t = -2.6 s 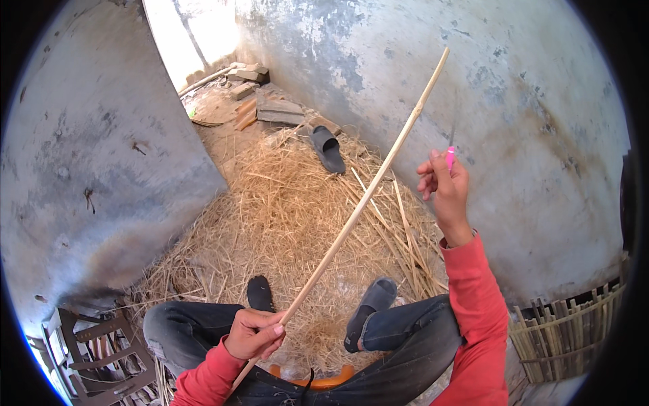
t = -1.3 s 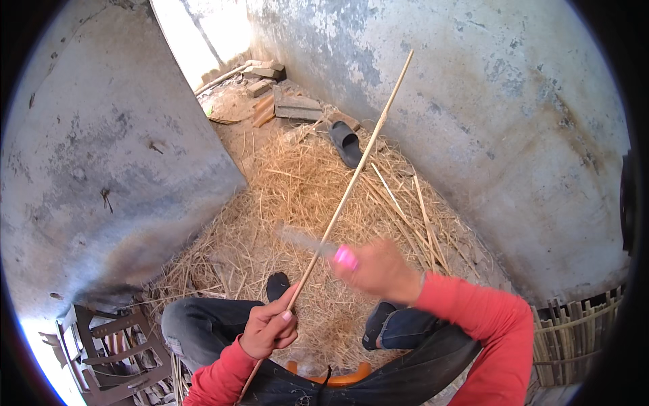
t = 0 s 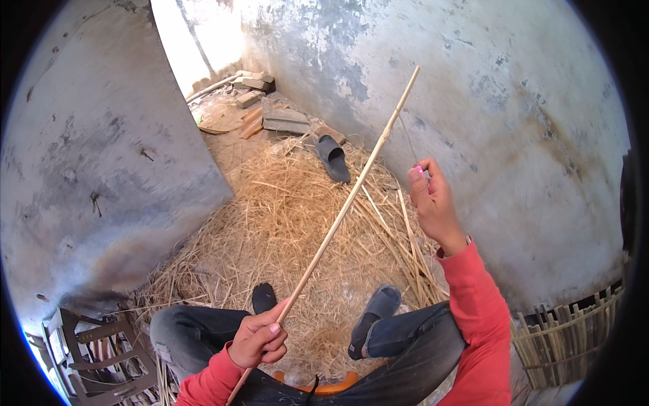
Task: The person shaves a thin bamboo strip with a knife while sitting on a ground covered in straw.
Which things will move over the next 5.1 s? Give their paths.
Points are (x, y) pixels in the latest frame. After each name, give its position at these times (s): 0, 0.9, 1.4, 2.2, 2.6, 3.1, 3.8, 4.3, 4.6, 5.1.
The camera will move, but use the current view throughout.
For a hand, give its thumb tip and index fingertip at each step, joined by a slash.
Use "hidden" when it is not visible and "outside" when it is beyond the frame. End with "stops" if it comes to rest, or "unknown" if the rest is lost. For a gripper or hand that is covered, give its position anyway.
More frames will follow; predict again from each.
thin bamboo strip: (331, 233) (350, 241) (343, 238) (326, 242) (334, 231) (352, 240) (310, 272) (313, 292) (299, 298) (291, 301)
knife with pink handle: (416, 160) (386, 174) (390, 195) (368, 189) (401, 173) (392, 203) (311, 281) (358, 226) (327, 263) (313, 259)
left hand: (278, 326)/(292, 299) (287, 335)/(304, 307) (285, 332)/(300, 303) (277, 329)/(291, 303) (275, 328)/(296, 304) (287, 336)/(307, 310) (297, 327)/(303, 299) (307, 330)/(310, 294) (299, 313)/(301, 279) (292, 313)/(292, 284)
right hand: (414, 169)/(408, 183) (400, 181)/(387, 195) (398, 184)/(392, 207) (371, 198)/(384, 216) (409, 176)/(414, 204) (365, 211)/(369, 219) (304, 291)/(311, 298) (338, 236)/(336, 239) (315, 272)/(319, 274) (318, 267)/(334, 275)

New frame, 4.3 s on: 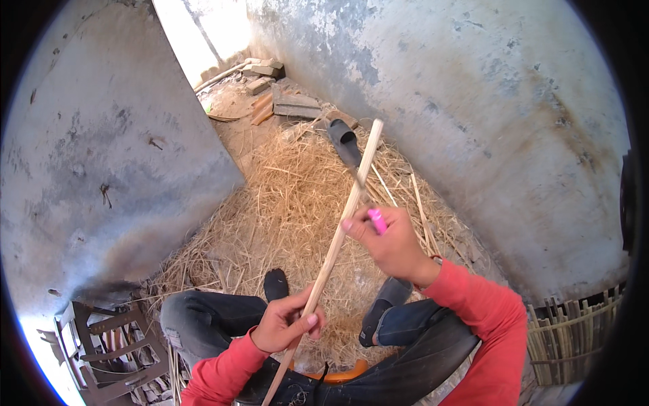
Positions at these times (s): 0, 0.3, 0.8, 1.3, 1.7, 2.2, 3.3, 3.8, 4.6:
thin bamboo strip: (323, 276) (309, 283) (301, 286) (298, 283) (312, 296) (308, 293) (305, 292) (310, 300) (314, 296)
knife with pink handle: (370, 208) (338, 247) (324, 242) (308, 281) (389, 172) (378, 175) (360, 206) (345, 224) (349, 227)
left hand: (316, 316)/(321, 279) (309, 298)/(312, 263) (302, 298)/(303, 268) (300, 292)/(304, 269) (306, 311)/(313, 285) (306, 306)/(313, 279) (298, 294)/(320, 284) (306, 274)/(307, 264) (301, 279)/(302, 275)
right hand: (350, 218)/(348, 222) (325, 256)/(330, 258) (329, 250)/(346, 259) (312, 292)/(337, 286) (386, 172)/(398, 191) (391, 184)/(389, 198) (350, 220)/(354, 216) (331, 246)/(333, 247) (334, 249)/(345, 254)

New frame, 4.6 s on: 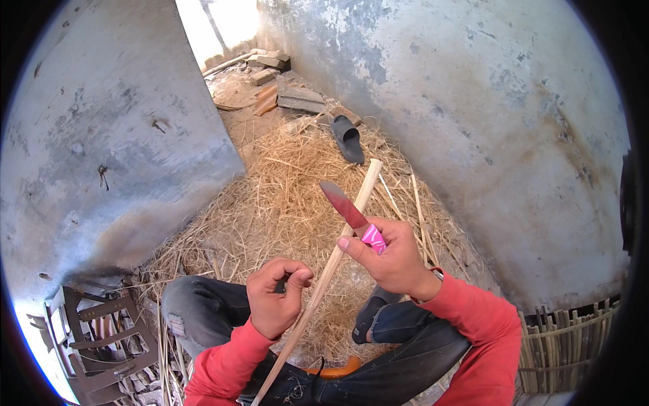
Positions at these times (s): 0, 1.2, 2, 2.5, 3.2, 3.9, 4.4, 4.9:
thin bamboo strip: (320, 289) (372, 275) (293, 307) (288, 305) (298, 302) stops
knife with pink handle: (358, 221) (462, 154) (447, 278) (449, 281) (442, 279) (430, 269) (466, 258) (406, 289)
left hand: (306, 272)/(307, 268) (315, 341)/(332, 324) (162, 330)/(152, 340) (180, 333)/(177, 338) (195, 329)/(192, 335) (201, 327)/(195, 334) (204, 330)/(197, 334) (206, 331)/(195, 334)
right hand: (343, 243)/(352, 248) (441, 167)/(438, 175) (454, 286)/(438, 298) (452, 293)/(437, 301) (449, 291)/(438, 285) (437, 285)/(429, 280) (470, 269)/(457, 274) (414, 303)/(407, 299)

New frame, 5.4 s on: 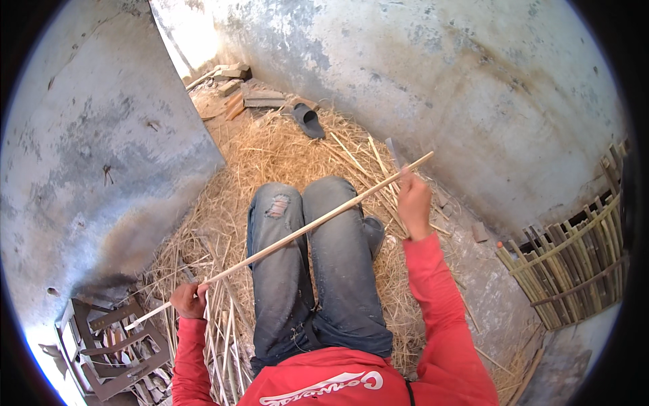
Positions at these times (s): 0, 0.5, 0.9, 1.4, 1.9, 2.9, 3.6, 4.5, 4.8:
knife with pink handle: (399, 163) (405, 160) (371, 183) (412, 150) (381, 170) (390, 157) (406, 133) (338, 193) (370, 160)
left hand: (207, 283)/(197, 289) (211, 286)/(201, 291) (212, 285)/(202, 291) (205, 286)/(202, 296) (205, 283)/(204, 294) (212, 288)/(216, 301) (202, 285)/(206, 299) stops
right hand: (401, 170)/(398, 188) (410, 165)/(405, 180) (376, 191)/(375, 209) (416, 156)/(413, 174) (390, 176)/(384, 186) (397, 165)/(396, 191) (411, 140)/(410, 159) (349, 197)/(352, 208) (377, 168)/(377, 183)

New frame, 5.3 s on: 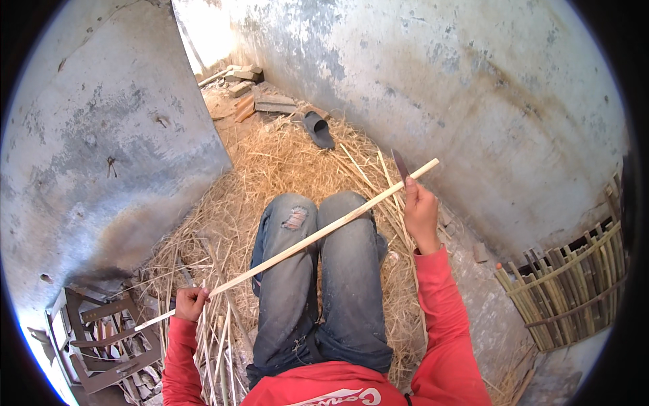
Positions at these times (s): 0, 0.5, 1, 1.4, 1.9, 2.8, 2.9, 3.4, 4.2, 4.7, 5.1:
thin bamboo strip: (300, 246) (303, 245) (314, 244) (311, 243) (319, 245) (317, 253) stops
knife with pink handle: (404, 173) (400, 181) (418, 181) (395, 192) (417, 190) (396, 227) (395, 226) (379, 241) (376, 209) (388, 206) (402, 192)
left hand: (206, 289)/(207, 300) (208, 289)/(208, 300) (220, 285)/(216, 296) (217, 290)/(217, 299) (230, 288)/(226, 295) (233, 304)/(224, 305) (233, 304)/(224, 305) (235, 305)/(225, 304) (246, 305)/(237, 306) (255, 301)/(248, 298) (204, 328)/(201, 326)
right hand: (411, 179)/(409, 196) (396, 193)/(393, 212) (425, 187)/(418, 211) (406, 200)/(400, 214) (424, 197)/(418, 221) (384, 220)/(388, 209) (384, 219)/(387, 210) (368, 238)/(373, 237) (385, 219)/(383, 200) (397, 213)/(394, 194) (404, 205)/(402, 187)

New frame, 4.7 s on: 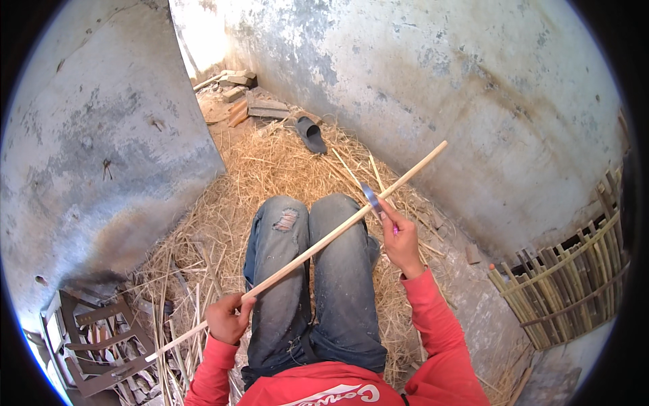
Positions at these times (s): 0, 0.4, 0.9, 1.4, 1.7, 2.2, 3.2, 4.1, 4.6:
thin bamboo strip: (310, 252) (306, 254) (321, 242) (327, 239) (333, 235) (335, 249) (330, 247) (330, 247) (337, 250)
knife with pink handle: (378, 207) (391, 194) (399, 191) (395, 198) (396, 193) (308, 187) (298, 209) (300, 208) hidden
left hand: (248, 303)/(241, 300) (199, 330)/(196, 329) (217, 318)/(216, 316) (226, 312)/(223, 309) (234, 307)/(232, 304) (283, 294)/(266, 274) (391, 296)/(393, 291) (402, 337)/(372, 324) (210, 295)/(207, 288)
right hand: (387, 214)/(384, 196) (393, 206)/(392, 189) (399, 207)/(398, 189) (396, 214)/(391, 200) (384, 221)/(378, 207) (326, 204)/(313, 184) (304, 216)/(285, 197) (304, 215)/(285, 199) (319, 214)/(308, 194)

